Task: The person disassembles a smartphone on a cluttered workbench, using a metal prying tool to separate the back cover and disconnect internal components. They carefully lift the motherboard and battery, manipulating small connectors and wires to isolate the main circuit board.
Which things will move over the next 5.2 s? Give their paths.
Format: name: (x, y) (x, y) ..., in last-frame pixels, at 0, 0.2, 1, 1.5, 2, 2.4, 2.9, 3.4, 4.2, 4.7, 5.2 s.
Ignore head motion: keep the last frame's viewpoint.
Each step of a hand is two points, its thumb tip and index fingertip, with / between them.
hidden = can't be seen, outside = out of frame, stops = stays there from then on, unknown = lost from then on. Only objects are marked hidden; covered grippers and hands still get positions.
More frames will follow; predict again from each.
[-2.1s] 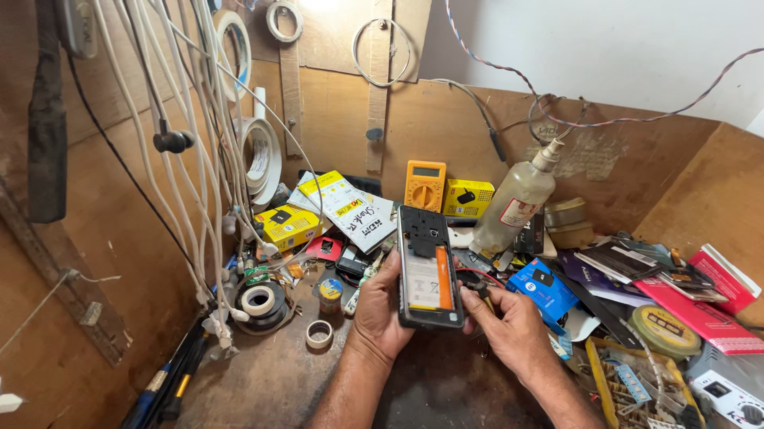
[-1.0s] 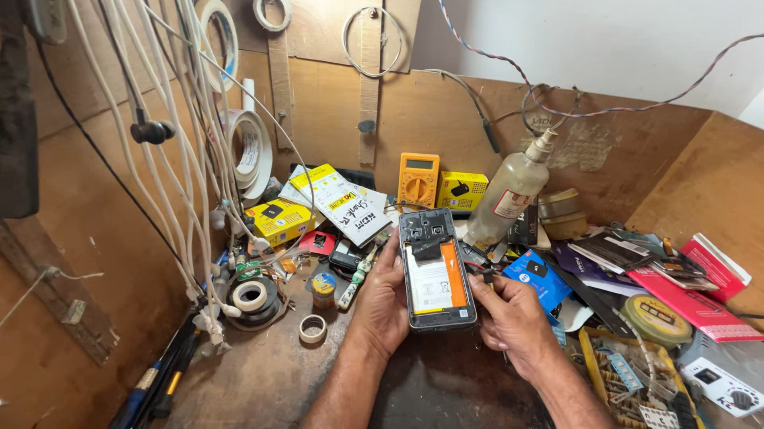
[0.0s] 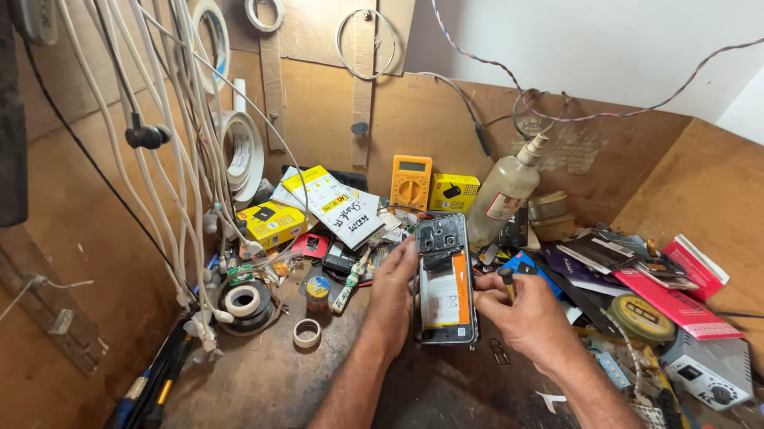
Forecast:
smartphone body with orange and white battery: (443, 282) (440, 284) (419, 295) stops
black phone back frame: (446, 278) (444, 278) (429, 288) stops
yellow screwdriver with black cap: (506, 292) (494, 290) (463, 297) (468, 299) (468, 302) (472, 302) (490, 316) (504, 327) (510, 339) stops
flat metal prying tool: hidden hidden hidden hidden hidden hidden hidden hidden (530, 312) (442, 232) (428, 229)
left hand: (412, 247)/(426, 235) (434, 246)/(424, 235) (430, 262)/(403, 225) (440, 273)/(401, 229) stops
right hand: (474, 295)/(469, 289) (474, 298)/(481, 294) (437, 298)/(449, 279) (439, 304)/(449, 286) (444, 319)/(459, 311) (448, 317)/(458, 306) (505, 261)/(506, 270) (506, 326)/(508, 318) (536, 303)/(541, 306) (456, 243)/(449, 237) (433, 234)/(430, 228)

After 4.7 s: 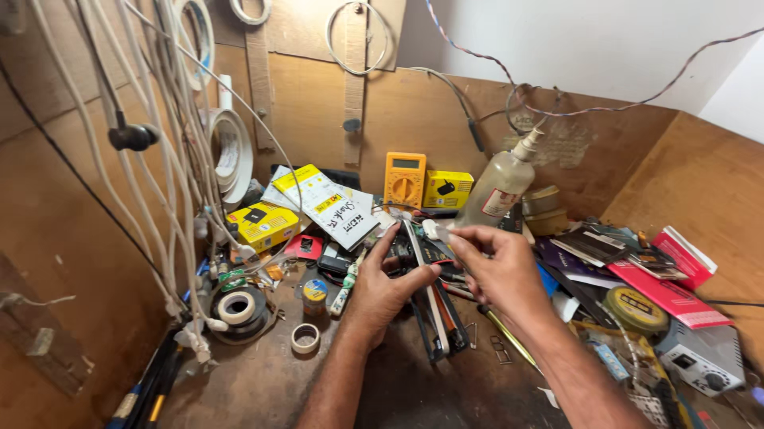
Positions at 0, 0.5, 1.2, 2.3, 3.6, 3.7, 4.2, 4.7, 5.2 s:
smartphone body with orange and white battery: (419, 298) (417, 298) (420, 301) (422, 299) (458, 299) (456, 302) (417, 303) (415, 299) (411, 305)
black phone back frame: (433, 287) (433, 288) (438, 290) (441, 289) (460, 292) (459, 293) (418, 299) (416, 295) (425, 292)
flat metal prying tool: (439, 232) (426, 230) (426, 232) (460, 235) hidden hidden hidden hidden hidden
left hand: (434, 272)/(396, 226) (434, 274)/(398, 225) (436, 275)/(402, 223) (440, 275)/(407, 223) (388, 235)/(409, 241) (368, 238)/(400, 243) (355, 249)/(410, 242) (353, 244)/(397, 235) (352, 247)/(397, 234)
right hand: (455, 243)/(447, 237) (432, 235)/(427, 228) (429, 236)/(428, 229) (468, 244)/(472, 240) (494, 300)/(475, 292) (493, 301)/(474, 295) (485, 291)/(465, 289) (413, 348)/(447, 286) (431, 332)/(462, 286)

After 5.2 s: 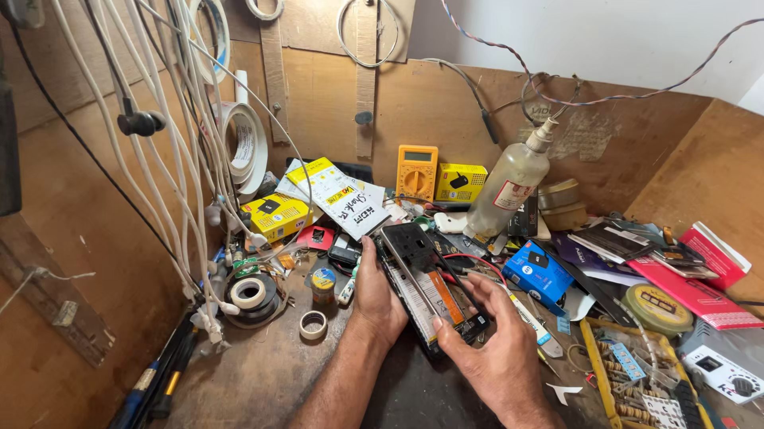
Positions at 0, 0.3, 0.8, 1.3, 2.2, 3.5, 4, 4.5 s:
black phone back frame: (433, 282) (438, 280) (440, 279) (441, 279) (452, 283) (452, 283) (443, 280) (444, 283)
right hand: (438, 322)/(471, 277) (446, 318)/(471, 283) (451, 314)/(469, 285) (449, 314)/(473, 285) (449, 314)/(485, 289) (450, 313)/(485, 290) (442, 269)/(446, 265) (417, 259)/(416, 253)

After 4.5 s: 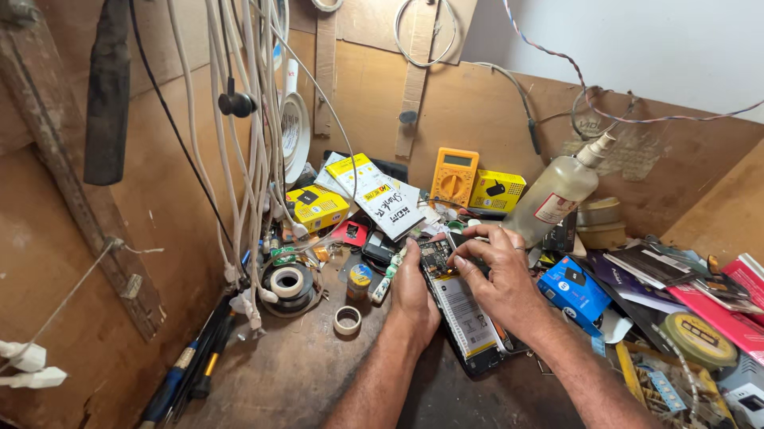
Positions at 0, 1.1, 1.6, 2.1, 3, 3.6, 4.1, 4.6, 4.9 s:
black phone back frame: (480, 293) (483, 297) (487, 300) (490, 295) (497, 291) (503, 284) (533, 276) (615, 284) (603, 303)
right hand: (458, 266)/(458, 259) (457, 265)/(458, 262) (459, 263)/(457, 264) (492, 273)/(502, 259) (484, 314)/(523, 283) (495, 308)/(520, 285) (528, 293)/(518, 296) (627, 295)/(606, 302) (620, 301)/(611, 315)

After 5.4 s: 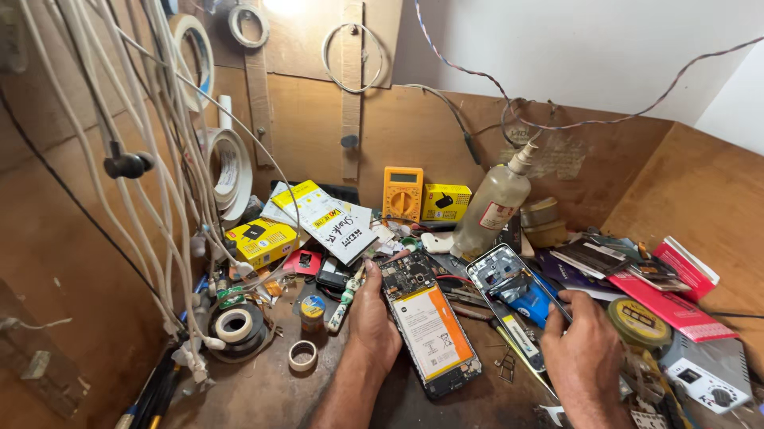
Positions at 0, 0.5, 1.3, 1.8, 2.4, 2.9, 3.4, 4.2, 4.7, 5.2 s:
smartphone body with orange and white battery: (429, 323) (428, 322) (429, 324) (428, 324) (420, 319) (420, 311) (413, 325) stops
metal tweezers: hidden hidden hidden hidden hidden hidden hidden hidden (457, 298) (456, 282)
left hand: (367, 260)/(407, 250) (367, 261)/(408, 251) (367, 260)/(407, 250) (368, 260)/(408, 251) (354, 263)/(385, 254) (419, 288)/(408, 260) (417, 297)/(409, 272) (414, 299)/(410, 270) (411, 300)/(407, 278) (411, 299)/(404, 278)
right hand: (555, 308)/(564, 297) (538, 311)/(551, 319) (547, 309)/(558, 318) (549, 301)/(561, 308) (440, 337)/(452, 315) (497, 310)/(497, 302) (484, 317)/(488, 314) (459, 302)/(465, 289) (459, 302)/(467, 293) (463, 289)/(462, 275)

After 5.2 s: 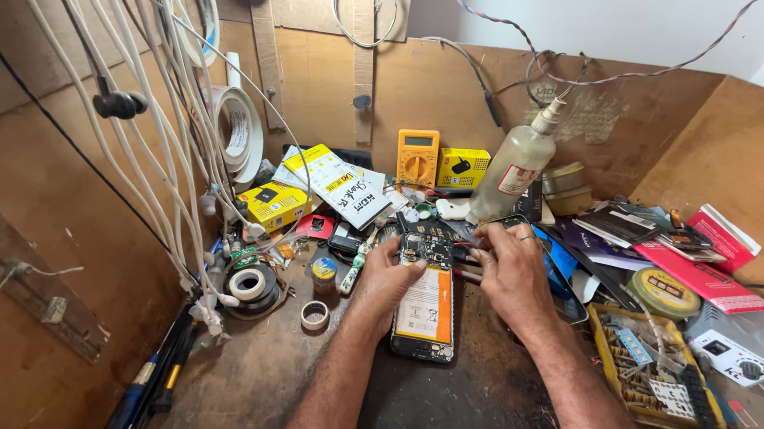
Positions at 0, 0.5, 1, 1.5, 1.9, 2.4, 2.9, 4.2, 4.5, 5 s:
metal tweezers: (470, 247) (490, 256) (524, 240) (465, 241) (461, 243) (458, 260) (452, 264) stops
left hand: (423, 264)/(416, 243) (423, 260)/(422, 244) (421, 259)/(417, 249) (422, 264)/(402, 226) (420, 266)/(403, 223) (420, 266)/(405, 226) (417, 267)/(401, 226) stops
right hand: (477, 254)/(477, 239) (503, 227)/(502, 222) (541, 221)/(530, 216) (471, 238)/(460, 240) (466, 248)/(466, 249) (465, 262)/(466, 259) (460, 272)/(462, 267) (455, 272)/(457, 267) stops

